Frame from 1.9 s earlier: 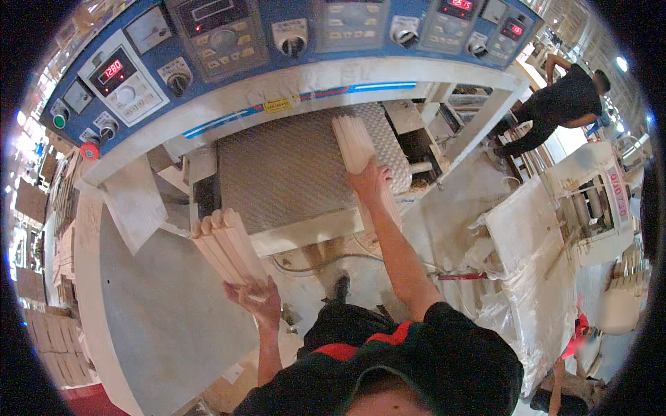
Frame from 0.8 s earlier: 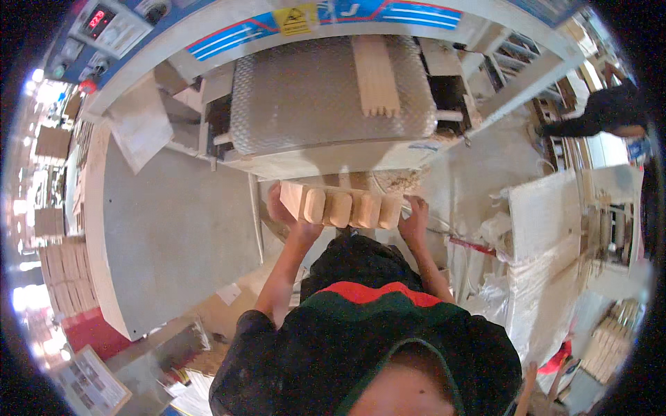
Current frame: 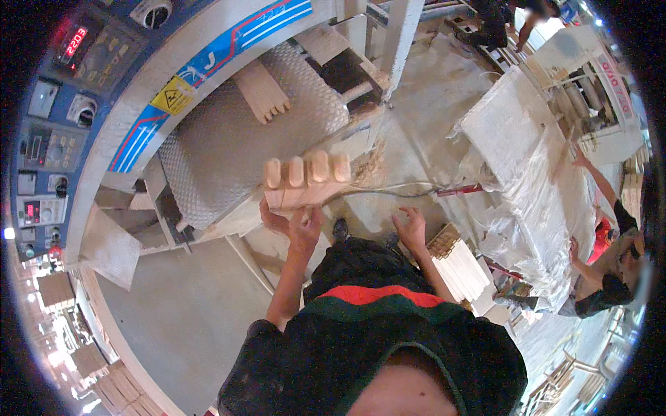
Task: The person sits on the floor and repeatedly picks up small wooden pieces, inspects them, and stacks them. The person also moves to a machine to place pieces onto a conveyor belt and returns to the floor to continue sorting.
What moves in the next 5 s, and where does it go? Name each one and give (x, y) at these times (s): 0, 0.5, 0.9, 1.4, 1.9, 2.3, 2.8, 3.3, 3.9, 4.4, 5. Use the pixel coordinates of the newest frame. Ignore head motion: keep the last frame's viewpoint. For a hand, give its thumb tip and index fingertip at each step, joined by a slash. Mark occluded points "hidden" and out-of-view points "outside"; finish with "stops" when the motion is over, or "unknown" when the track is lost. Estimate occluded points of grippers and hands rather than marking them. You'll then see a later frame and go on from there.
bundle of pale wooden slats: (304, 185) (277, 160) (288, 150) (283, 136) (282, 124) (279, 116) (272, 107) (273, 101) (285, 108) hidden hidden
left hand: (322, 200)/(303, 205) (299, 173)/(272, 156) (305, 154)/(282, 136) (298, 136)/(280, 121) (299, 122)/(276, 112) (295, 113)/(272, 102) (288, 106)/(264, 98) (299, 115)/(274, 107) (328, 160)/(316, 140) (412, 282)/(419, 276) (390, 297)/(399, 286)
right hand: (395, 216)/(403, 209) (403, 220)/(410, 212) (409, 227)/(416, 220) (415, 229)/(422, 222) (414, 230)/(420, 223) (415, 230)/(421, 224) (415, 232)/(420, 227) (409, 235)/(414, 229) (382, 286)/(389, 284) (381, 311)/(382, 312) (389, 299)/(385, 309)

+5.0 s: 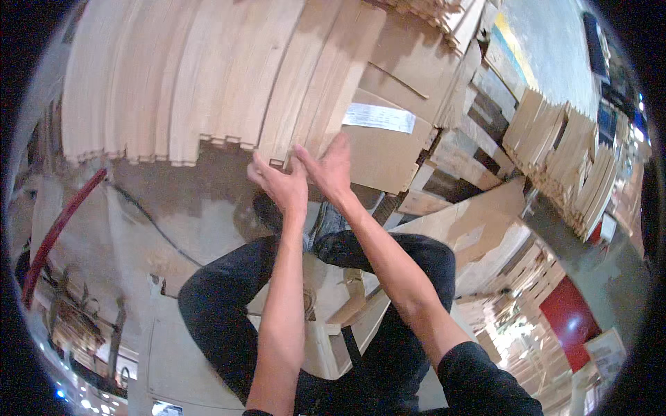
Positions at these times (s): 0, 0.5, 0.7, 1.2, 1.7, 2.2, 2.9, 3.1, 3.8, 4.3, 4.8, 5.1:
bundle of pale wooden slats: (317, 83) (317, 83) (317, 83) (317, 83) (317, 83) (319, 76) (330, 88) (329, 83) (334, 85) (337, 83) (332, 82) (329, 78)
left hand: (295, 151)/(253, 147) (302, 161)/(275, 167) (305, 146)/(291, 156) (271, 133)/(277, 127) (272, 141)/(277, 138) (283, 140)/(255, 139) (310, 142)/(299, 129) (306, 142)/(289, 127) (296, 131)/(279, 122) (307, 132)/(282, 122) (286, 132)/(292, 129) (257, 128)/(277, 122)
right hand: (301, 147)/(336, 129) (323, 140)/(344, 129) (328, 136)/(343, 126) (317, 122)/(325, 110) (309, 123)/(325, 108) (303, 124)/(330, 105) (322, 128)/(336, 109) (317, 134)/(343, 112) (329, 133)/(357, 120) (341, 123)/(354, 117) (301, 132)/(358, 110) (298, 132)/(355, 109)

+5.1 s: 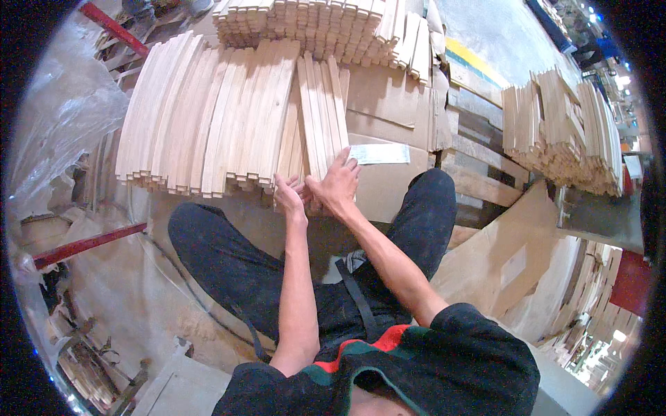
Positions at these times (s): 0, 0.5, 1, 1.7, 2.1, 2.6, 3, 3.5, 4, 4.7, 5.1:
bundle of pale wooden slats: (326, 127) (339, 160) (301, 111) (309, 131) (297, 152) (300, 176) (304, 161) (319, 110) (389, 223) (393, 201) (370, 208)
left hand: (276, 174)/(295, 176) (294, 110)/(328, 102) (209, 91)/(253, 63) (247, 110)/(291, 85) (252, 119)/(310, 99) (239, 92)/(308, 66) (230, 104)/(297, 72) (386, 177)/(337, 99) (393, 241)/(389, 173) (410, 228)/(390, 164) (358, 262)/(360, 241)
right hand: (310, 178)/(354, 151) (358, 220)/(377, 180) (394, 272)/(390, 68) (317, 190)/(337, 74) (317, 224)/(339, 97) (418, 160)/(353, 164) (357, 205)/(355, 190) (539, 196)/(498, 138) (411, 165)/(425, 141) (436, 160)/(399, 146) (429, 157)/(410, 149)

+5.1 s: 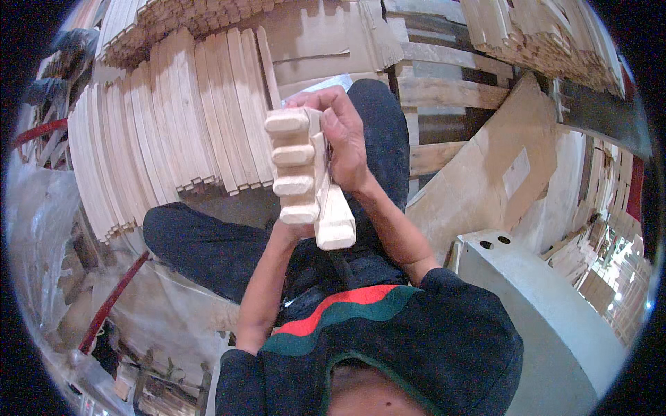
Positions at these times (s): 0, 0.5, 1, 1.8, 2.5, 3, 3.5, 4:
bundle of pale wooden slats: (307, 172) (347, 176) (328, 155) (267, 162) (253, 133) (254, 127) (264, 137) (295, 182)
left hand: (331, 216)/(327, 193) (373, 204)/(355, 152) (374, 187)/(310, 108) (335, 227)/(226, 81) (263, 206)/(188, 92) (260, 184)/(216, 87) (302, 209)/(238, 88) (361, 252)/(248, 115)
right hand: (325, 110)/(304, 104) (378, 233)/(343, 80) (344, 168)/(314, 68) (263, 165)/(279, 65) (289, 112)/(342, 74) (267, 80)/(250, 70) (292, 113)/(258, 78) (313, 168)/(291, 85)

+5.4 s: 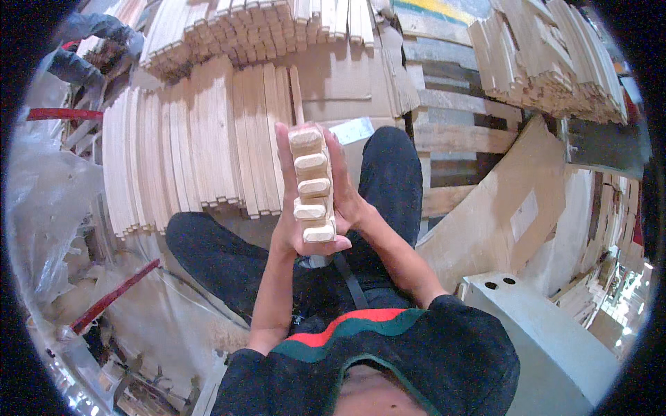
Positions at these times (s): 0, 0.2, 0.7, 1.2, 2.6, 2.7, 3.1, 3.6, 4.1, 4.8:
bundle of pale wooden slats: (313, 187) (284, 179) (296, 125) (349, 133) (349, 121) stops
left hand: (327, 234)/(303, 157) (272, 220)/(276, 126) (193, 140)/(213, 119) (166, 175)/(178, 158) (272, 187)/(258, 199) (278, 188)/(261, 199) (278, 189)/(263, 199) (288, 189)/(281, 186) (283, 190)/(268, 188) (281, 178)/(271, 183)
right hand: (317, 236)/(328, 139) (299, 228)/(321, 131) (310, 175)/(340, 128) (331, 143)/(358, 128) (282, 157)/(307, 142) (284, 158)/(309, 144) (282, 161)/(304, 144) (285, 157)/(296, 144) (285, 162)/(301, 148) (291, 154)/(307, 147)

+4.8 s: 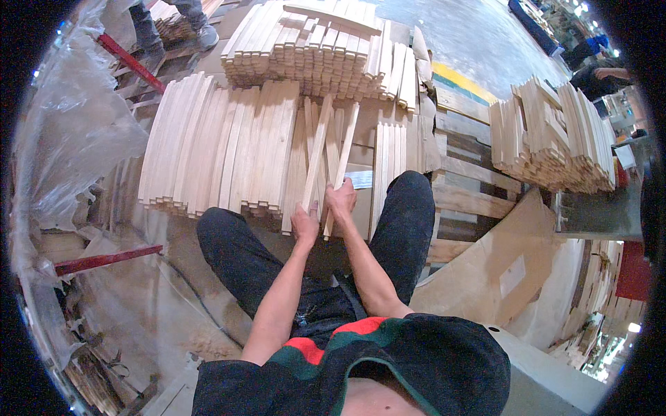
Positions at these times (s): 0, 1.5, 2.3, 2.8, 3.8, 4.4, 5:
bundle of pale wooden slats: (325, 161) (325, 168) (315, 185) (296, 211) (270, 180) (242, 191) (264, 187)
left hand: (316, 202)/(304, 205) (292, 179)/(302, 180) (332, 228)/(300, 145) (331, 233)/(297, 161) (282, 222)/(252, 184) (288, 243)/(259, 179) (228, 216)/(182, 158)
right hand: (330, 184)/(343, 182) (319, 191)/(343, 180) (310, 223)/(311, 160) (298, 228)/(304, 161) (304, 269)/(277, 254) (296, 249)/(265, 240) (365, 175)/(352, 160)

